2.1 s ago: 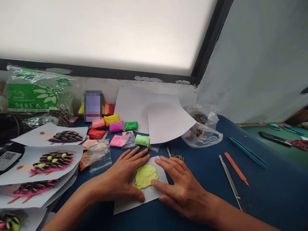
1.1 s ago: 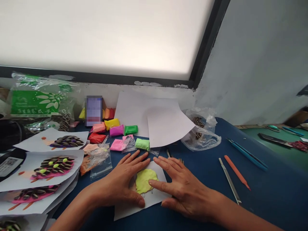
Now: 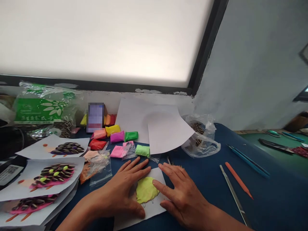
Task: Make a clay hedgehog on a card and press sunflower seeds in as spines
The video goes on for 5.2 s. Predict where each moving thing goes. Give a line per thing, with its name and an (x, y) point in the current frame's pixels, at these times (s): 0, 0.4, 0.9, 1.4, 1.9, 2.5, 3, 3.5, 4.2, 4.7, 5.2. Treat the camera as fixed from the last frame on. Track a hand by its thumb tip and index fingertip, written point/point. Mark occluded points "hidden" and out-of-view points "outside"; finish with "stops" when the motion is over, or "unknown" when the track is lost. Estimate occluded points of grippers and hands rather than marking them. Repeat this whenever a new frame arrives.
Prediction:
left hand: (144, 216)/(151, 168) (144, 216)/(151, 167) (142, 208)/(150, 168) (137, 208)/(151, 171) (138, 206)/(151, 171) (133, 200)/(148, 165) (131, 175)/(133, 173) stops
right hand: (161, 200)/(152, 181) (160, 201)/(153, 182) (160, 199)/(155, 182) (163, 199)/(156, 185) (166, 201)/(161, 189) (160, 185)/(149, 180) (151, 190)/(141, 190) (142, 205)/(136, 193) (143, 202)/(138, 193) (144, 201)/(138, 196) (148, 183)/(143, 185)

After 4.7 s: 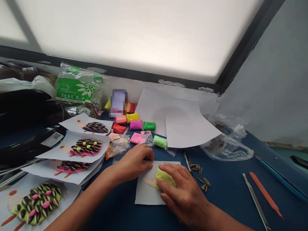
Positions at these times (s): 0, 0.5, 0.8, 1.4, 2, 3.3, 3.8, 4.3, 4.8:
right hand: (164, 191)/(157, 184) (168, 175)/(162, 175) (172, 176)/(158, 169) (165, 170)/(156, 166) (158, 175)/(159, 173) (167, 186)/(156, 180) (169, 181)/(156, 174) (168, 180)/(155, 170) (168, 180)/(155, 174)

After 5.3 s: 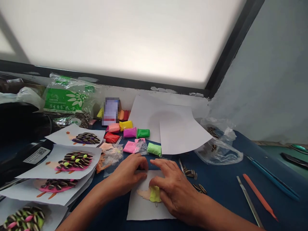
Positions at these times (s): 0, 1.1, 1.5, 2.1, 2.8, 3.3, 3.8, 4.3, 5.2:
pink clay in clear wrapper: (133, 147) (133, 147) (141, 146) (138, 144) (138, 141) (139, 142) (134, 145) (135, 147) (140, 144)
light green clay packet: (154, 150) (154, 150) (154, 150) (154, 144) (153, 145) (150, 146) (148, 145) stops
left hand: (141, 174)/(145, 172) (146, 164)/(153, 163) (136, 151)/(144, 143) (127, 140)/(128, 143) (141, 142)/(141, 147) (146, 137)/(142, 143) (137, 149)/(140, 148) (132, 146)/(138, 138) (145, 139)/(141, 137)
right hand: (161, 189)/(150, 187) (169, 174)/(156, 163) (168, 170)/(157, 160) (161, 155)/(158, 155) (159, 153)/(155, 155) (152, 147)/(150, 143) (156, 150)/(153, 145) (156, 150)/(149, 144) (148, 146)/(149, 153)

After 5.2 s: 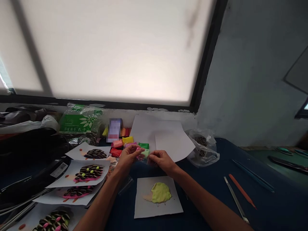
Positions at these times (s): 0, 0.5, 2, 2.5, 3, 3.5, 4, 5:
pink clay in clear wrapper: (141, 153) (149, 155) (151, 158) (150, 158) (149, 160) (149, 158) (152, 158) (148, 154)
left hand: (144, 148)/(141, 148) (156, 154)/(151, 155) (153, 151)/(150, 155) (151, 156)/(148, 154) (151, 156)/(147, 157) (150, 156)/(146, 155) (154, 159)/(151, 159) (148, 154)/(144, 151)
right hand: (147, 155)/(149, 161) (151, 148)/(150, 157) (152, 151)/(155, 152) (150, 161)/(150, 160) (151, 158)/(148, 155) (149, 159)/(145, 154) (151, 156)/(150, 157) (153, 153)/(157, 156)

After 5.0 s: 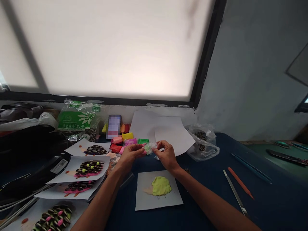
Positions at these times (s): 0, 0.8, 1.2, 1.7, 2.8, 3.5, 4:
right hand: (153, 148)/(157, 151) (152, 152)/(147, 153) (158, 149)/(150, 154) (151, 151)/(152, 152) (148, 152)/(149, 155) stops

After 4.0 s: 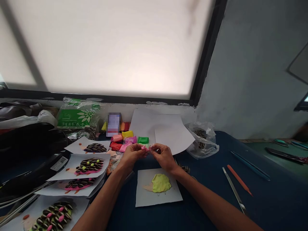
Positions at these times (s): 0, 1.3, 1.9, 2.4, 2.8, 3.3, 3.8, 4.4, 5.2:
pink clay in clear wrapper: (146, 149) (144, 147) (142, 147) (148, 149) (145, 150) (139, 155) (128, 146) stops
small pinch of pink clay: (151, 148) (155, 145) (153, 148) hidden hidden hidden (154, 156) (159, 156) (153, 162)
left hand: (150, 149)/(145, 148) (150, 148)/(145, 145) (150, 146)/(144, 142) (152, 146)/(148, 145) (145, 145)/(142, 146) (137, 147)/(139, 144) (160, 155)/(156, 160) (159, 158)/(153, 161) (156, 159)/(151, 162)
right hand: (149, 150)/(148, 151) (156, 144)/(154, 144) (156, 153)/(153, 151) (149, 151)/(154, 153) (151, 150)/(154, 154) (152, 160)/(152, 160) (154, 157)/(152, 158) (160, 155)/(160, 158) (153, 168)/(153, 169)

